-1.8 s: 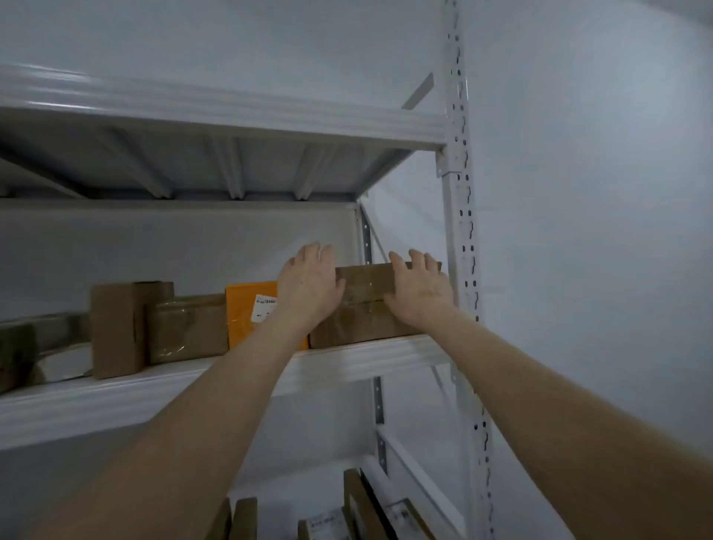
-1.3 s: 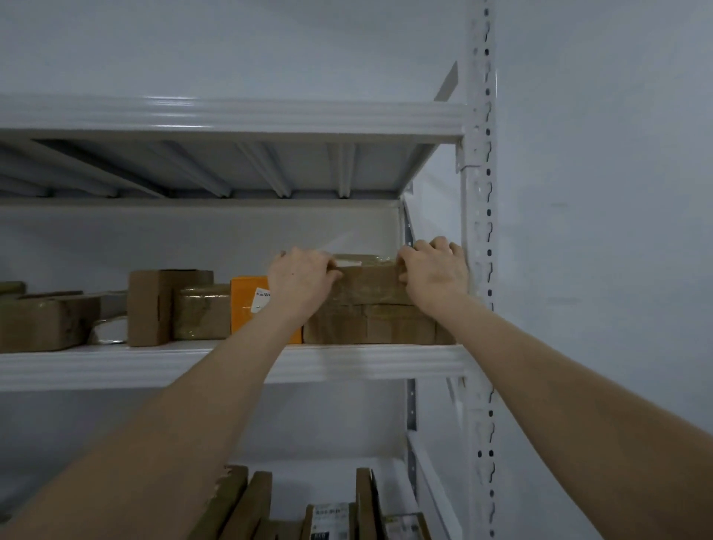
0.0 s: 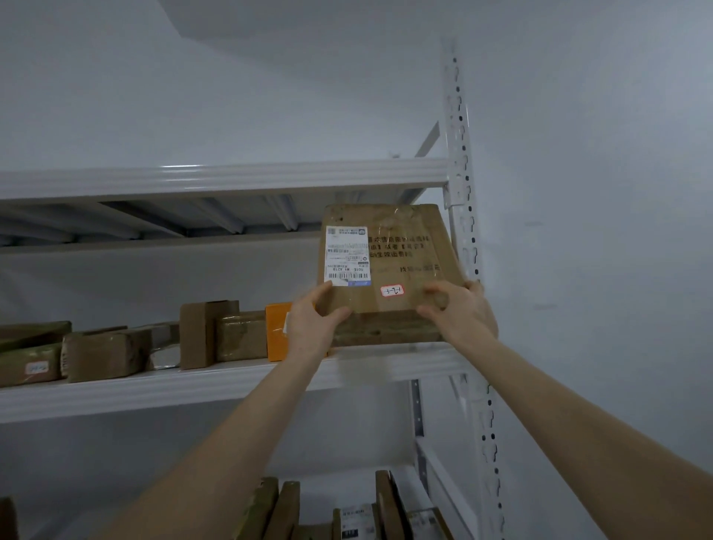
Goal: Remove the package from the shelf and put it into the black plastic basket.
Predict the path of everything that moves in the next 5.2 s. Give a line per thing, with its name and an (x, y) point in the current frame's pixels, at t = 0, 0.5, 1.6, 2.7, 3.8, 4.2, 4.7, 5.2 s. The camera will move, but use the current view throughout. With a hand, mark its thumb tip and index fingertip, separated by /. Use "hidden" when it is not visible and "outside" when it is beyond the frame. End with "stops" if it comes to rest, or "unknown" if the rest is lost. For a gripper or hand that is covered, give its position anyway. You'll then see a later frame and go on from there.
large taped cardboard box: (388, 273) (383, 322) (391, 318) (386, 321) stops
orange box with white label: (278, 331) (278, 331) (278, 331) (286, 324) (285, 293) (285, 318) (217, 401) outside
left hand: (349, 305)/(328, 280) (351, 331)/(335, 296) (358, 340)/(361, 282) (273, 310)/(269, 301) (268, 324)/(250, 303) (264, 363)/(247, 315) (181, 460)/(168, 403) outside
right hand: (417, 305)/(424, 286) (405, 335)/(415, 299) (403, 332)/(397, 278) (291, 318)/(304, 297) (275, 342)/(326, 303) (280, 344)/(325, 304) (218, 450)/(260, 390) outside/(156, 539)

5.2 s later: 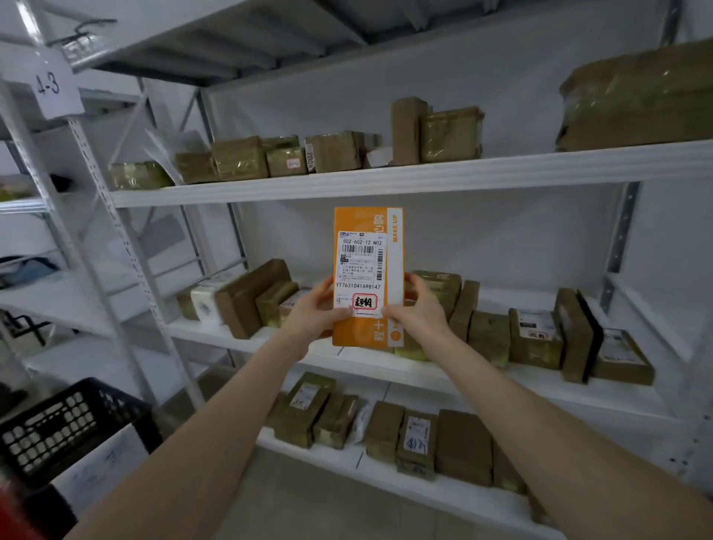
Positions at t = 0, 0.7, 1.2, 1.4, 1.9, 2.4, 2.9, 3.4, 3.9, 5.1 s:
orange box with white label: (368, 276) (223, 362) (128, 403) (98, 408) (63, 398) (66, 413) (85, 435) (90, 434) stops
left hand: (353, 310)/(337, 277) (204, 393)/(196, 365) (110, 430)/(98, 411) (86, 428)/(66, 417) (57, 411)/(35, 407) (52, 417)/(38, 418) (72, 441)/(70, 434) (92, 446)/(72, 435) (77, 443)/(63, 428) (181, 369)/(196, 343)
right hand: (380, 307)/(403, 273) (223, 393)/(247, 356) (139, 420)/(153, 387) (113, 418)/(122, 389) (82, 399)/(85, 380) (73, 410)/(77, 397) (84, 441)/(87, 423) (104, 435)/(91, 424) (95, 430)/(88, 417) (201, 368)/(212, 347)

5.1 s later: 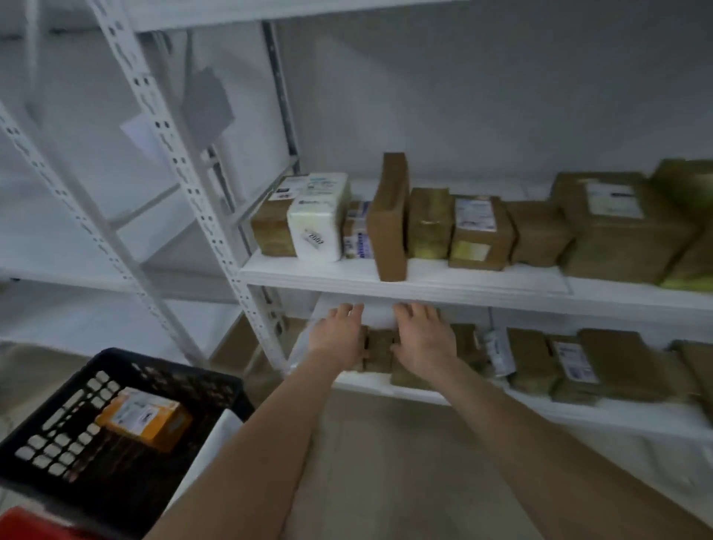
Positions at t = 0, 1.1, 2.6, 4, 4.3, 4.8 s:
left hand: (357, 344)/(359, 299) outside outside outside outside unknown
right hand: (396, 340)/(395, 304) outside outside outside outside outside

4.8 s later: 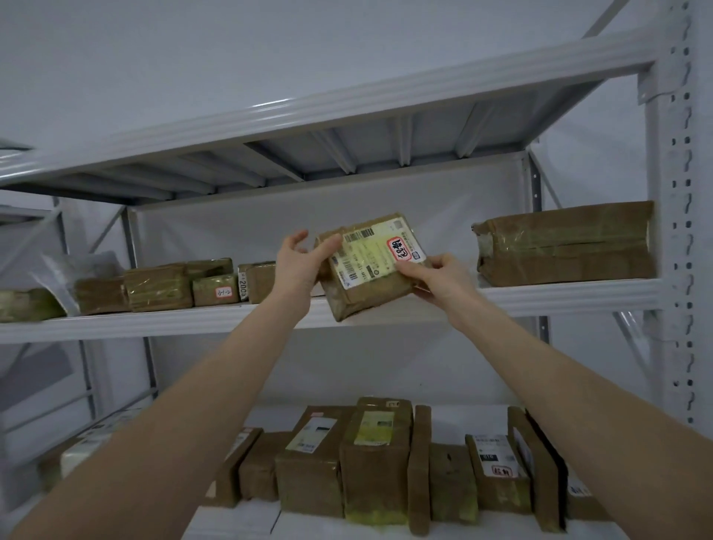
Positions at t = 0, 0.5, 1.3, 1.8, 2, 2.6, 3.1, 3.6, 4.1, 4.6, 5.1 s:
small taped box with yellowish label: (371, 266) (350, 293) (235, 399) (65, 518) outside outside outside outside outside outside outside
left hand: (351, 236)/(317, 234) (328, 278)/(325, 256) (222, 424)/(213, 389) outside/(21, 512) outside outside outside outside outside outside outside
right hand: (393, 264)/(415, 262) (372, 295)/(383, 281) (250, 416)/(264, 385) (83, 529)/(103, 482) outside outside outside outside outside outside outside

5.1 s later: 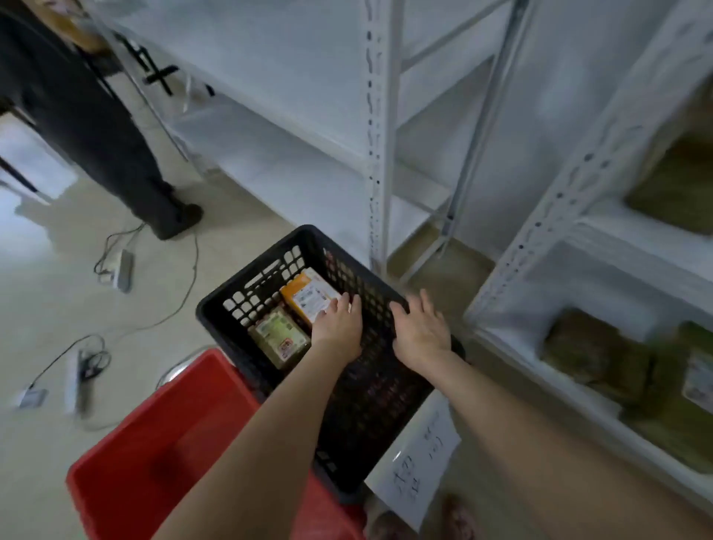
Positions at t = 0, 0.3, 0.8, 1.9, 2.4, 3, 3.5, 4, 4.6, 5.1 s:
left hand: (357, 343)/(355, 289) (521, 385)/(524, 311) unknown
right hand: (398, 333)/(393, 296) (564, 383)/(579, 339) unknown

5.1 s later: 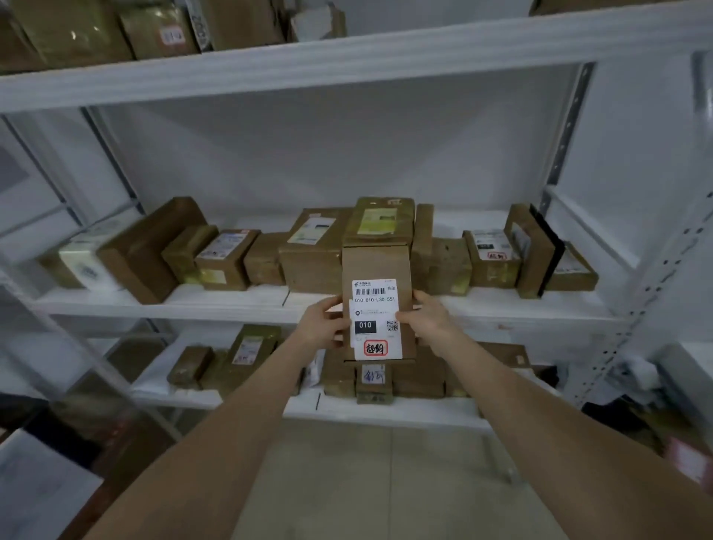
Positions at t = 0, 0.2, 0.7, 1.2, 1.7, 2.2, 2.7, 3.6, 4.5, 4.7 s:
flat brown mailer box with white label: (378, 304) (354, 337) (273, 404) (123, 468) outside outside outside outside outside outside
left hand: (349, 326)/(345, 303) (327, 359)/(325, 339) (247, 431)/(247, 416) (89, 500)/(92, 487) outside outside outside outside outside (35, 390)/(50, 356)
right hand: (398, 317)/(405, 294) (374, 350)/(378, 326) (289, 410)/(290, 387) (137, 470)/(146, 444) (6, 469)/(18, 450) outside outside outside/(7, 446) (3, 397)/(24, 370) (49, 380)/(73, 352)

